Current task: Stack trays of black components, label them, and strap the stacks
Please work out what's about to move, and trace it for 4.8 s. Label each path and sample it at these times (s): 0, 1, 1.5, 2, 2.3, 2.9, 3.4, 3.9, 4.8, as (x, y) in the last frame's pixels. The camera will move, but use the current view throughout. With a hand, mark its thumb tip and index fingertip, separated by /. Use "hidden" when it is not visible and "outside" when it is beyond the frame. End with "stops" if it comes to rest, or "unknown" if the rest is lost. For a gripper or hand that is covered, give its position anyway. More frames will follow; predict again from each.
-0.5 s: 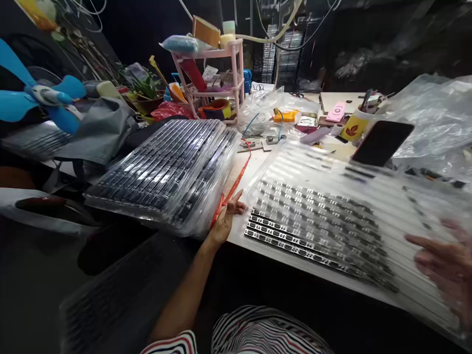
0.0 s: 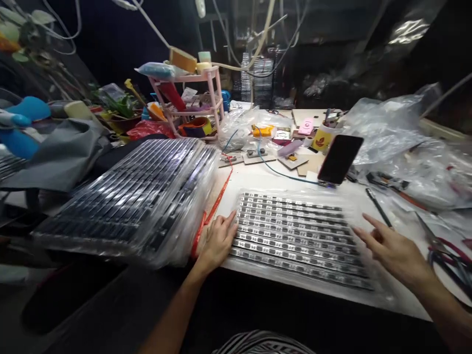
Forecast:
tray of black components: (294, 239) (309, 281) (330, 220) (294, 237) (295, 238) (292, 235) (310, 237) (298, 234) (295, 233)
clear ribbed plastic tray: (296, 236) (310, 276) hidden hidden hidden hidden hidden hidden hidden
clear ribbed plastic tray: hidden hidden (321, 212) (293, 234) (292, 235) (289, 233) (252, 155) (165, 180) (163, 177)
left hand: (235, 224)/(234, 210) (229, 267)/(237, 245) (233, 207)/(232, 197) unknown
right hand: (352, 228)/(360, 214) (402, 314)/(378, 271) unknown

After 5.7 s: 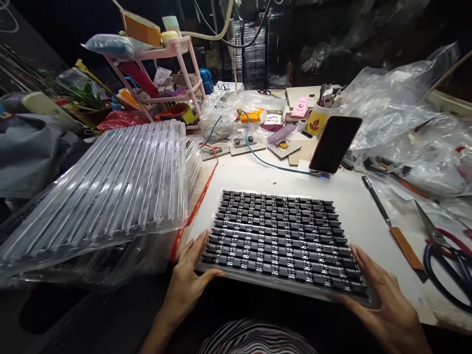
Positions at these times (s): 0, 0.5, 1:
left hand: (220, 268)/(206, 232) (221, 245)/(210, 212) (232, 230)/(219, 200)
right hand: (343, 288)/(359, 253) (325, 258)/(322, 222) (317, 234)/(311, 205)

